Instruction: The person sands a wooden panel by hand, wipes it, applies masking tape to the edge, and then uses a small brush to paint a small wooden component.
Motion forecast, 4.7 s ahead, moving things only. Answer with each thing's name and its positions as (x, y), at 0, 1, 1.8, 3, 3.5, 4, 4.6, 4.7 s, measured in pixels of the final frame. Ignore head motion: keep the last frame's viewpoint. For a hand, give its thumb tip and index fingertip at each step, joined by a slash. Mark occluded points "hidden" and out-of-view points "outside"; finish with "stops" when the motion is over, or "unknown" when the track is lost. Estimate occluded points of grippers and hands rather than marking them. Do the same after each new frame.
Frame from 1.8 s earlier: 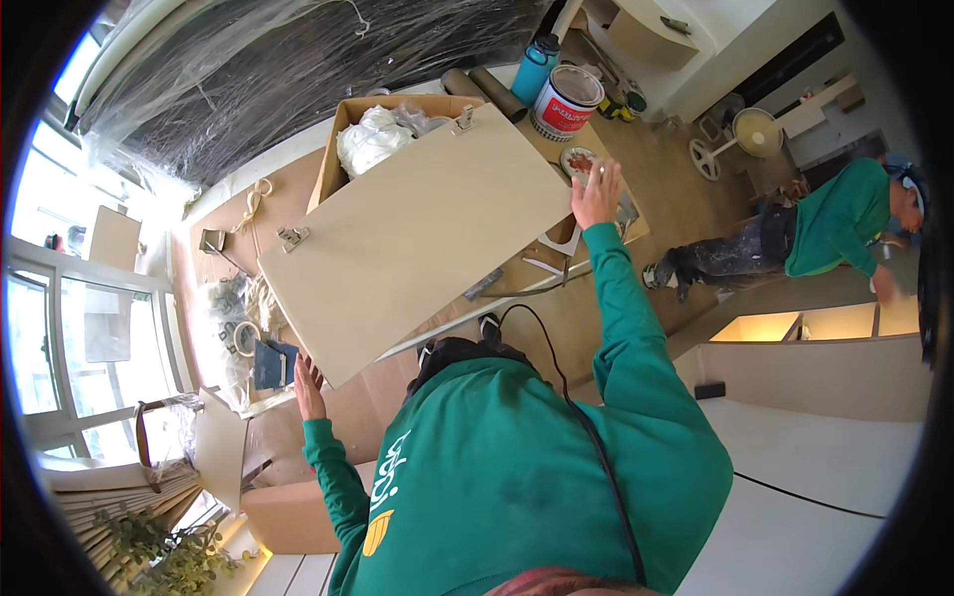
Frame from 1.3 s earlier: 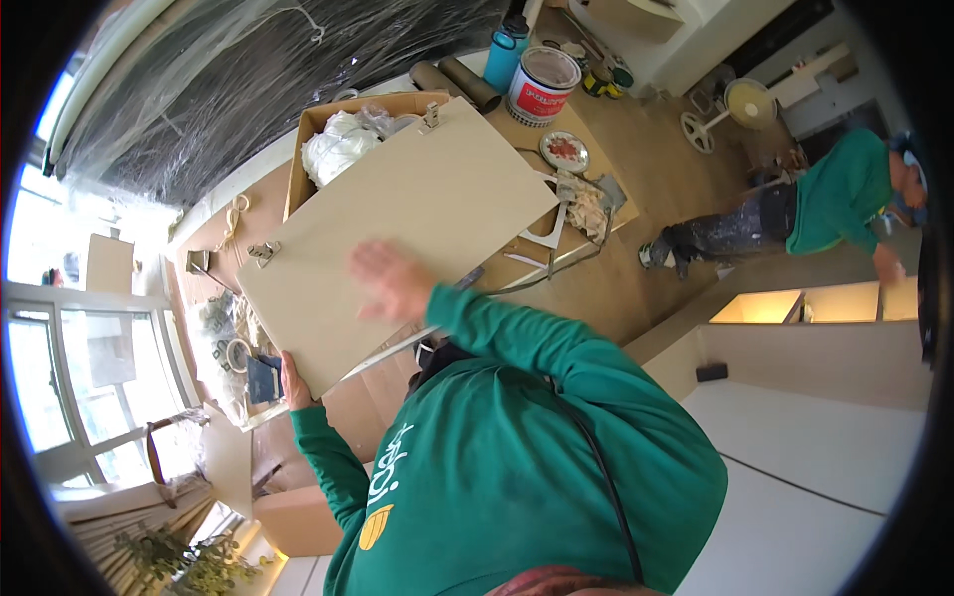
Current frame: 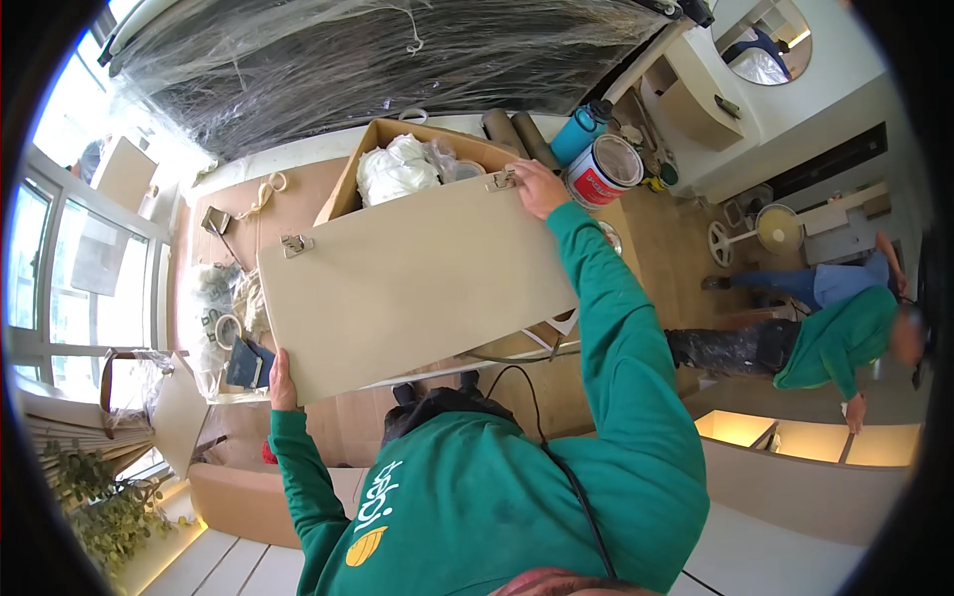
beige cabinet door panel with hinges: (417, 283) (414, 282) (370, 288) (404, 288) (416, 289) (418, 275) (422, 141) (427, 173)
left hand: (277, 350)/(290, 342) (298, 349)/(315, 349) (305, 347)/(321, 347) (277, 238)/(293, 244) (282, 240)/(279, 232) (248, 278)/(269, 275) (192, 199)/(222, 186) (241, 193)/(265, 189)
right hand: (526, 183)/(515, 165) (524, 163)/(529, 164) (415, 219)/(397, 190) (352, 241)/(342, 213) (438, 229)/(454, 189) (541, 221)/(562, 222) (616, 204)/(642, 183) (616, 213)/(625, 198)

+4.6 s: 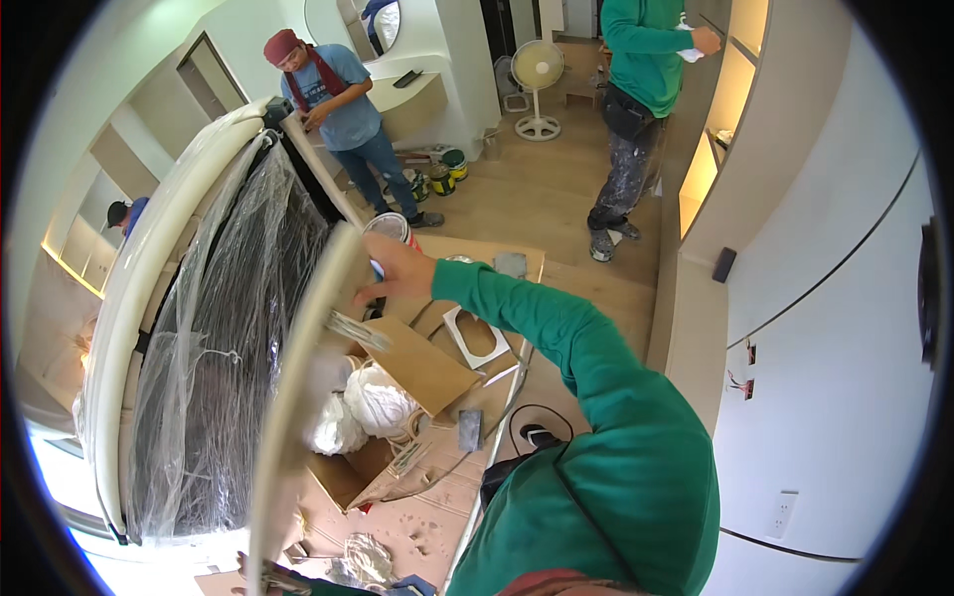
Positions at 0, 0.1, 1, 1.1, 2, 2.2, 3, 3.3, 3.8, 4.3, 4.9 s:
beige cabinet door panel with hinges: (298, 390) (325, 398) (384, 421) (387, 415) (383, 419) (385, 416) (372, 408) (370, 407) (370, 419) stops
left hand: (256, 555)/(262, 532) (274, 525)/(284, 508) (348, 542)/(352, 531) (373, 535)/(358, 531) (349, 534)/(357, 527) (337, 522)/(322, 524) (470, 366)/(448, 329) (468, 350)/(434, 314) (489, 352)/(442, 335) (351, 524)/(329, 541) (330, 475)/(297, 455)
right hand: (362, 298)/(354, 267) (378, 293)/(368, 281) (409, 342)/(401, 301) (363, 384)/(354, 342) (379, 305)/(380, 271) (419, 294)/(427, 283) (487, 315)/(448, 339) (492, 309)/(449, 333) (498, 306)/(455, 331) (489, 297)/(454, 325) (589, 342)/(558, 354)

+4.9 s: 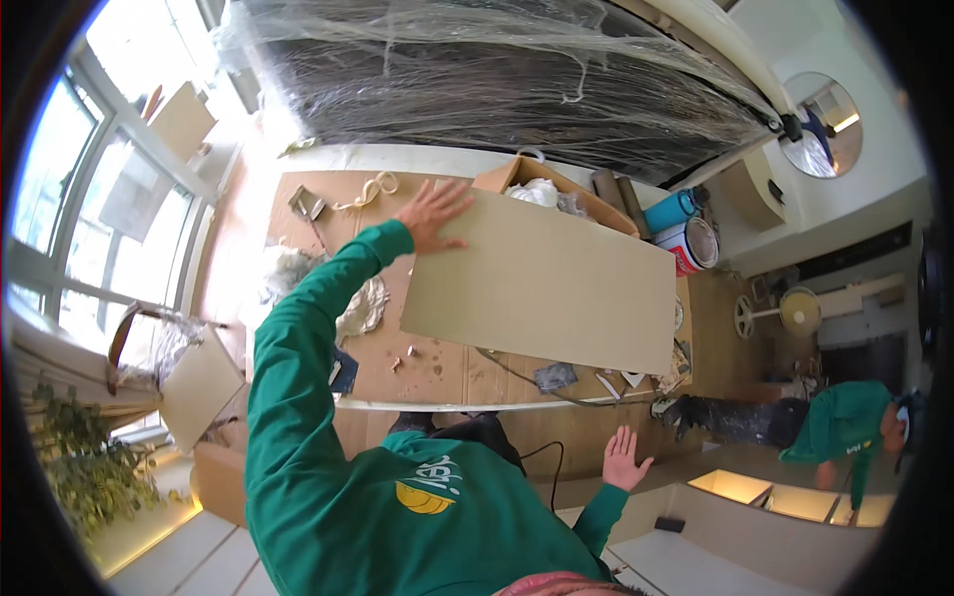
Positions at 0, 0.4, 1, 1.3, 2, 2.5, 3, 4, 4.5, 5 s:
beige cabinet door panel with hinges: (544, 280) (544, 280) (544, 280) (544, 280) (544, 280) (544, 280) (551, 277) (539, 305) (525, 300) (527, 302)
left hand: (464, 244)/(474, 196) (460, 233)/(470, 191) (400, 435)/(403, 436) (369, 507)/(385, 516) (317, 403)/(336, 401) (391, 264)/(390, 255) (386, 204)/(403, 228) (368, 266)/(396, 261) (354, 327)/(406, 313) (369, 321)/(418, 308)
right hand: (657, 456)/(635, 430) (610, 516)/(599, 488) (526, 513)/(511, 509) (538, 502)/(522, 501) (589, 475)/(574, 467) (684, 387)/(676, 377) (665, 305)/(662, 293) (669, 313)/(680, 296) (549, 315)/(578, 276) (407, 299)/(427, 242)

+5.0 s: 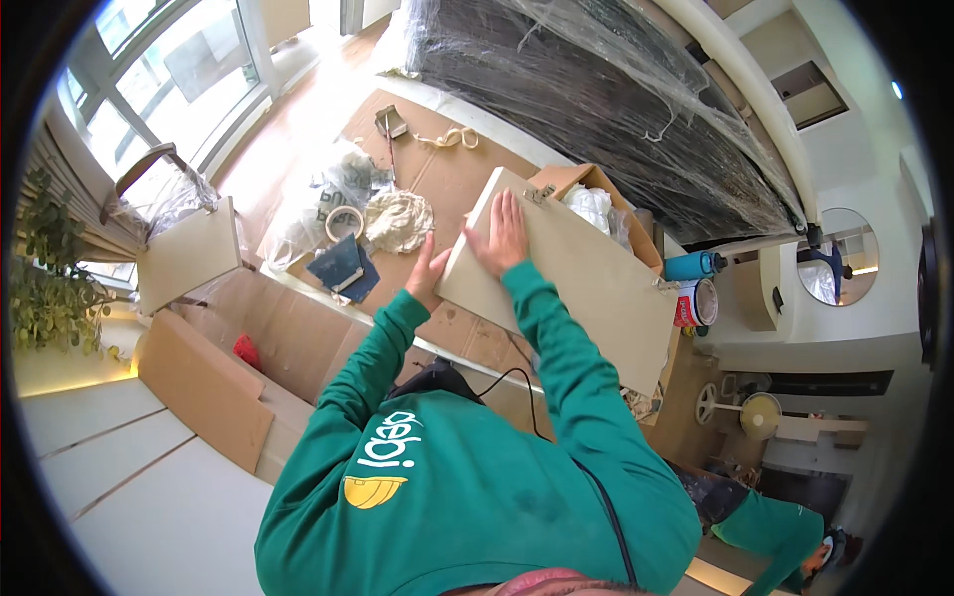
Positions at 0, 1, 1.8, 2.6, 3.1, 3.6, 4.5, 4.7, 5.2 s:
left hand: (429, 236)/(468, 249) (440, 268)/(450, 261) (441, 278)/(443, 261) (452, 266)/(463, 264) (454, 265)/(464, 263) (455, 265)/(465, 260) (451, 266)/(461, 261) (436, 252)/(467, 263) (417, 245)/(468, 257)
right hand: (467, 234)/(504, 196) (458, 266)/(486, 230) (476, 302)/(500, 267) (525, 262)/(525, 258) (520, 266)/(518, 262) (518, 266)/(515, 264) (543, 251)/(562, 225) (486, 279)/(498, 244) (460, 263)/(474, 223)

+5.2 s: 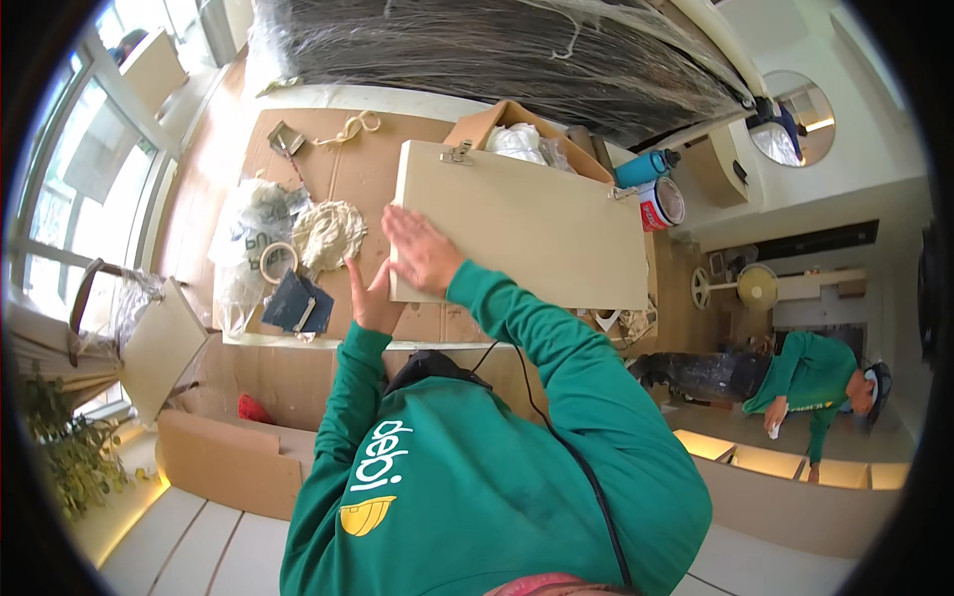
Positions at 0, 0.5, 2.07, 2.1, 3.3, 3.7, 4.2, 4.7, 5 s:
left hand: (349, 260)/(406, 247) (392, 272)/(391, 255) (360, 281)/(403, 279) (357, 282)/(402, 279) (395, 291)/(407, 289) (394, 292)/(406, 290) (394, 292)/(406, 290) (360, 287)/(397, 294) (382, 287)/(394, 287)
right hand: (398, 259)/(397, 213) (582, 228)/(603, 205) (468, 301)/(489, 262) (433, 319)/(447, 274) (480, 281)/(477, 279) (492, 293)/(486, 292) (490, 293)/(485, 288) (389, 345)/(381, 307) (467, 292)/(484, 250)

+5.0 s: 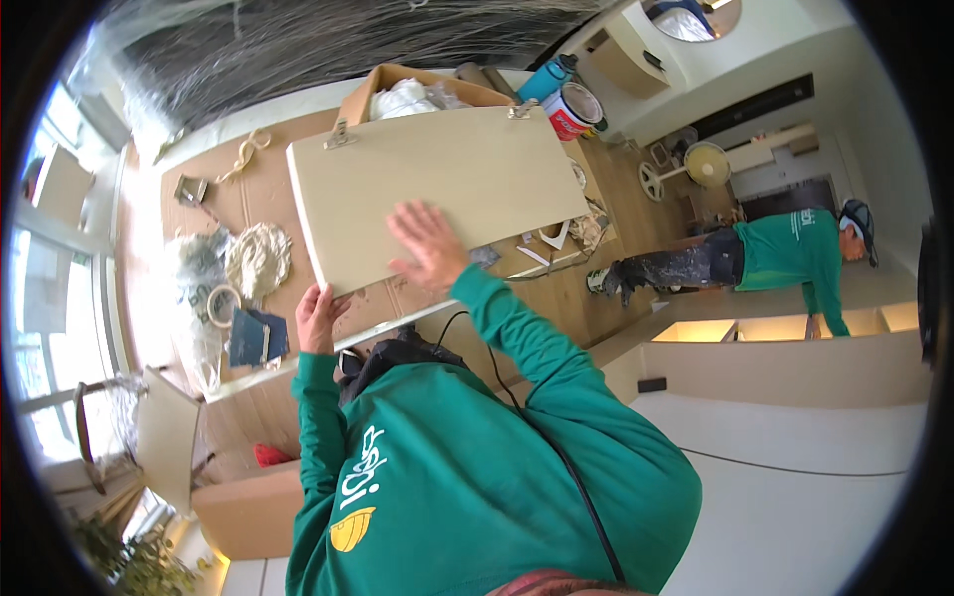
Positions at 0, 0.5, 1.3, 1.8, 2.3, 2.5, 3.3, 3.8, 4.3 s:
beige cabinet door panel with hinges: (437, 191) (435, 184) (444, 179) (427, 174) (425, 174) (422, 182) (436, 187) stops
small wooden stick: (265, 344) (265, 344) (265, 344) (265, 344) (265, 344) (265, 344) (262, 340) (211, 305) hidden
left hand: (319, 288)/(331, 283) (316, 299)/(321, 295) (318, 302)/(323, 292) (344, 288)/(353, 279) (356, 278)/(368, 270) (328, 274)/(363, 270) (250, 336)/(254, 332) (216, 300)/(201, 300) (211, 295)/(207, 290)
right hand: (398, 260)/(400, 214) (534, 152)/(549, 135) (437, 135)/(453, 107) (370, 169)/(374, 132) (306, 198)/(297, 162) (355, 300)/(334, 268) (474, 443)/(475, 447) (460, 422)/(455, 424) (422, 459)/(420, 462)

